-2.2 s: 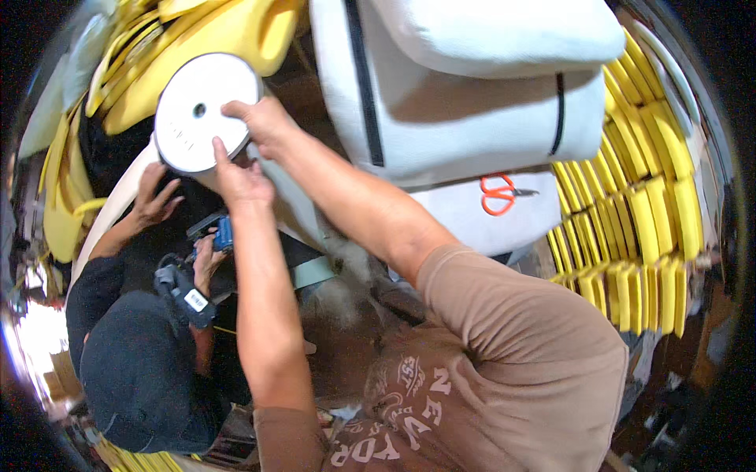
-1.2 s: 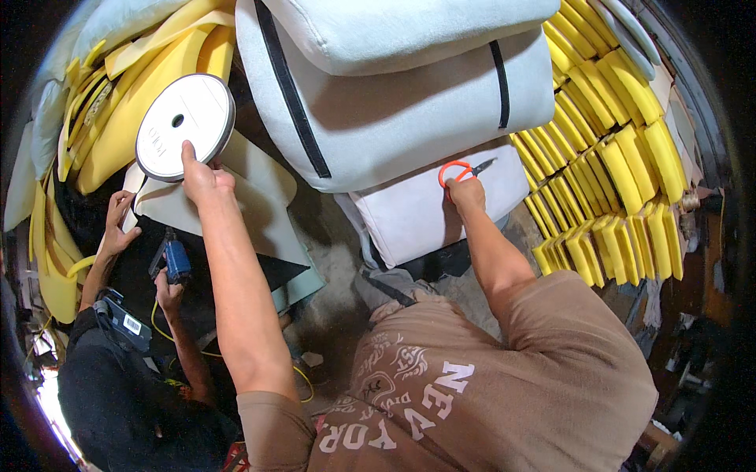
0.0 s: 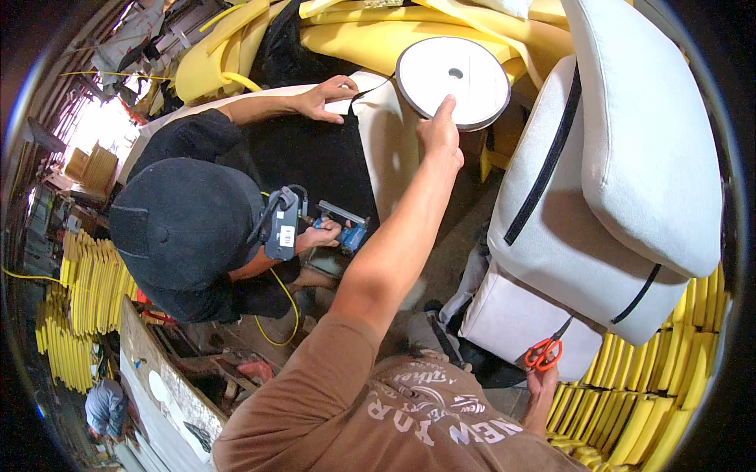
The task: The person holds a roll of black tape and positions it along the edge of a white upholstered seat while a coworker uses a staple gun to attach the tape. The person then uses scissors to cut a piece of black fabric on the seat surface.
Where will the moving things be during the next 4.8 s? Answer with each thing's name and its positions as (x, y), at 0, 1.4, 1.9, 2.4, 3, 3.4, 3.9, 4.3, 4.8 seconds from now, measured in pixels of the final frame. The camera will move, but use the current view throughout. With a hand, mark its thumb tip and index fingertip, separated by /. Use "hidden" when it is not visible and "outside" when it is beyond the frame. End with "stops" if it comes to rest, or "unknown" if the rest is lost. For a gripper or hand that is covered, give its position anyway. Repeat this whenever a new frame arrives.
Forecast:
white spool of black tape: (454, 81) (442, 73) (440, 73) (440, 72) (439, 70) (435, 69) (425, 64) (413, 49) (421, 49)
orange-handled scissors: (549, 347) (512, 333) (500, 330) (497, 331) (498, 329) (501, 331) (418, 165) (392, 132) (379, 128)
left hand: (452, 98)/(441, 95) (447, 91)/(447, 93) (445, 90)/(443, 89) (442, 89)/(441, 88) (441, 88)/(441, 87) (438, 88)/(433, 87) (431, 80)/(427, 77) (419, 68)/(415, 68) (427, 68)/(424, 65)
right hand: (552, 353)/(546, 350) (511, 340)/(514, 339) (505, 342)/(507, 334) (501, 340)/(506, 337) (501, 337)/(506, 335) (501, 338)/(505, 334) (436, 187)/(449, 172) (399, 142)/(412, 130) (383, 137)/(401, 122)

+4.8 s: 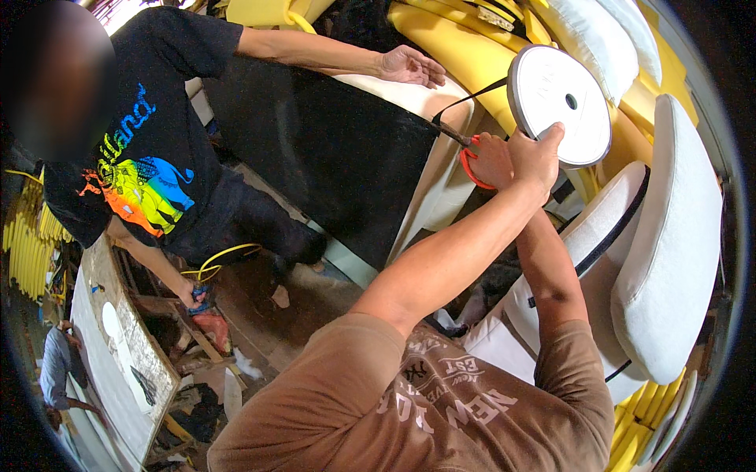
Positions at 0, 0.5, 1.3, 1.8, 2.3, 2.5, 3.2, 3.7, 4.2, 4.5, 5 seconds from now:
white spool of black tape: (562, 105) (562, 104) (559, 103) (562, 173) (375, 292) (349, 319) (352, 325) (360, 325) (397, 334) (402, 350) (405, 363)
orange-handled scissors: (465, 145) (463, 145) (462, 143) (477, 228) (492, 223) (489, 171) (471, 142) (475, 144) (492, 281) (490, 351) (494, 363)
left hand: (561, 129)/(553, 119) (560, 129)/(551, 117) (560, 128)/(551, 119) (539, 198)/(536, 184) (356, 316)/(354, 296) (336, 339)/(338, 331) (342, 343)/(345, 339) (348, 346)/(350, 342) (377, 348)/(379, 344) (382, 362)/(386, 358) (385, 372)/(390, 368)
right hand: (460, 153)/(482, 145) (452, 154)/(477, 149) (462, 152)/(480, 147) (473, 221)/(479, 215) (481, 220)/(502, 226) (479, 178)/(502, 176) (465, 151)/(485, 143) (466, 137)/(487, 142) (480, 268)/(488, 282) (486, 342)/(498, 350) (496, 364)/(501, 363)

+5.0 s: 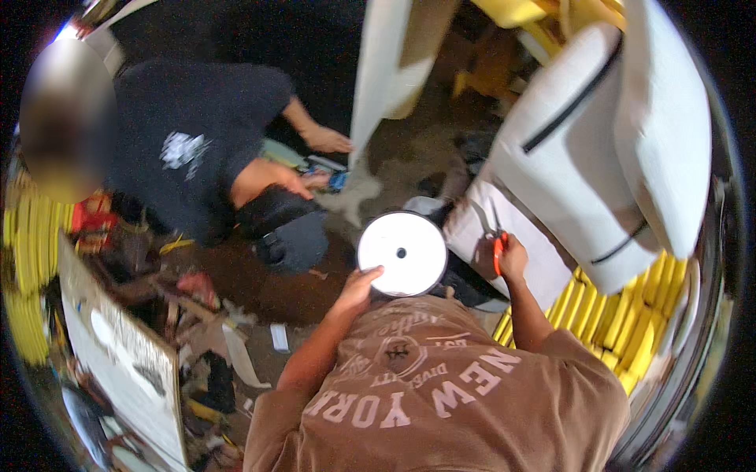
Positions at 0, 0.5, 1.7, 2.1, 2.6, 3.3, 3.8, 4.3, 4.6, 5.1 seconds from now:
white spool of black tape: (402, 254) (405, 257) (340, 395) (318, 430) (313, 436) (240, 432) (209, 442) (244, 471) outside (291, 455)
orange-handled scissors: (499, 238) (514, 230) (423, 308) (325, 342) (189, 352) (154, 356) stops
left hand: (383, 268)/(387, 264) (386, 274)/(388, 268) (348, 407)/(347, 392) (334, 436)/(326, 424) (329, 443)/(323, 430) (256, 441)/(253, 426) (233, 427)/(219, 420) (243, 463)/(228, 457) (258, 468)/(243, 458) (282, 455)/(265, 424)
right hand: (498, 243)/(503, 241) (518, 234)/(526, 234) (433, 312)/(437, 310) (324, 347)/(335, 338) (191, 356)/(195, 347) (195, 418)/(198, 408) (223, 434)/(209, 432) (271, 466)/(250, 464) outside/(282, 470) (318, 464)/(313, 446)

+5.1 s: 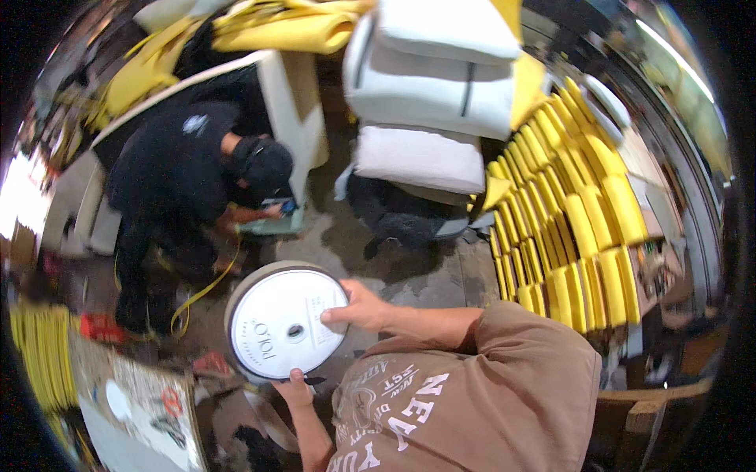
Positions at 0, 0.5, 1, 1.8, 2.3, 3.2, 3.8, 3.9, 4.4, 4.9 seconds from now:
white spool of black tape: (289, 322) (350, 237) (414, 226) (541, 192) (600, 192) (642, 201) hidden hidden hidden hidden
left hand: (292, 368)/(271, 351) (321, 285)/(308, 271) (373, 249)/(369, 234) (509, 181)/(506, 169) (529, 206)/(529, 203) (447, 322)/(442, 319) (442, 347)/(436, 340) (438, 345)/(433, 339) (425, 348)/(422, 345) (394, 326)/(388, 330)
right hand: (321, 319)/(309, 296) (374, 258)/(372, 244) (421, 258)/(423, 244) (548, 209)/(545, 205) (607, 206)/(604, 211) (560, 264)/(558, 265) (506, 277)/(506, 281) (502, 275)/(503, 279) (487, 263)/(490, 267) (544, 66)/(471, 66)

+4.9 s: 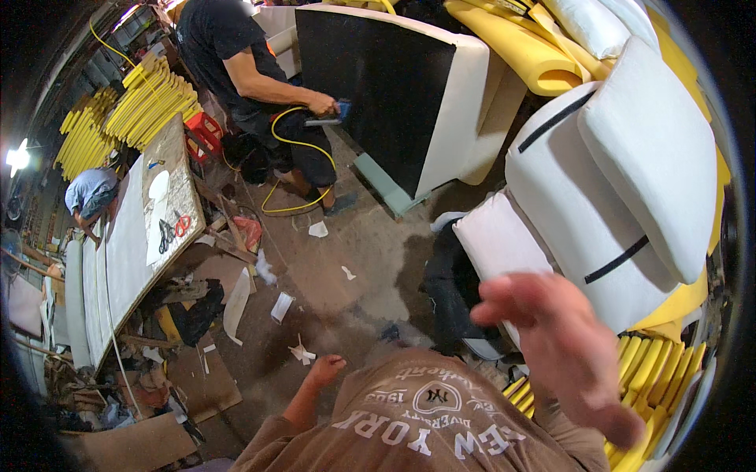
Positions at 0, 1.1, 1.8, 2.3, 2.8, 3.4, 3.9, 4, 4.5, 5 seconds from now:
orange-handled scissors: (181, 224) (181, 224) (181, 224) (181, 224) (181, 224) (192, 231) (188, 231) (188, 229) (211, 170) (295, 113)
left hand: (343, 364)/(340, 360) (357, 386)/(355, 386) (364, 337)/(364, 333) (78, 275)/(90, 214) (111, 197)/(113, 192) (200, 238)/(189, 238) (192, 236)/(182, 239) (193, 235)/(184, 238) (210, 175)/(211, 174) (300, 110)/(300, 115)
right hand: (631, 437)/(530, 297) (629, 461)/(635, 439) (433, 343)/(428, 349) (411, 285)/(413, 289) (362, 229)/(364, 232) (269, 196)/(282, 209) (253, 208)/(265, 221) (254, 202)/(267, 212) (249, 178)/(256, 182) (305, 124)/(300, 121)

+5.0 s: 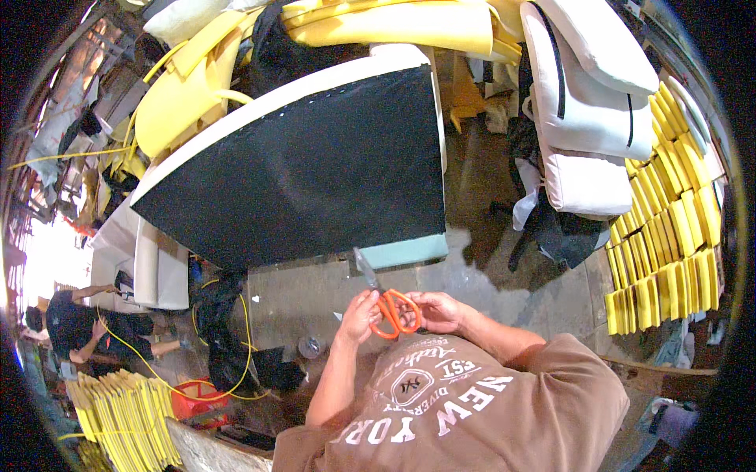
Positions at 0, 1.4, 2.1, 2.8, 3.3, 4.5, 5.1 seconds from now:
orange-handled scissors: (387, 302) (408, 128) (410, 137) (411, 125) (409, 118) (399, 127) (390, 121)
left hand: (373, 292)/(379, 297) (344, 93)/(345, 73) (388, 108)/(411, 93) (386, 105)/(409, 91) (381, 95)/(402, 74) unknown
right hand: (416, 296)/(398, 301) (399, 136)/(406, 146) (399, 144)/(403, 156) (409, 128)/(401, 143) (412, 117)/(399, 134) (392, 128)/(390, 145) (391, 122)/(378, 135)

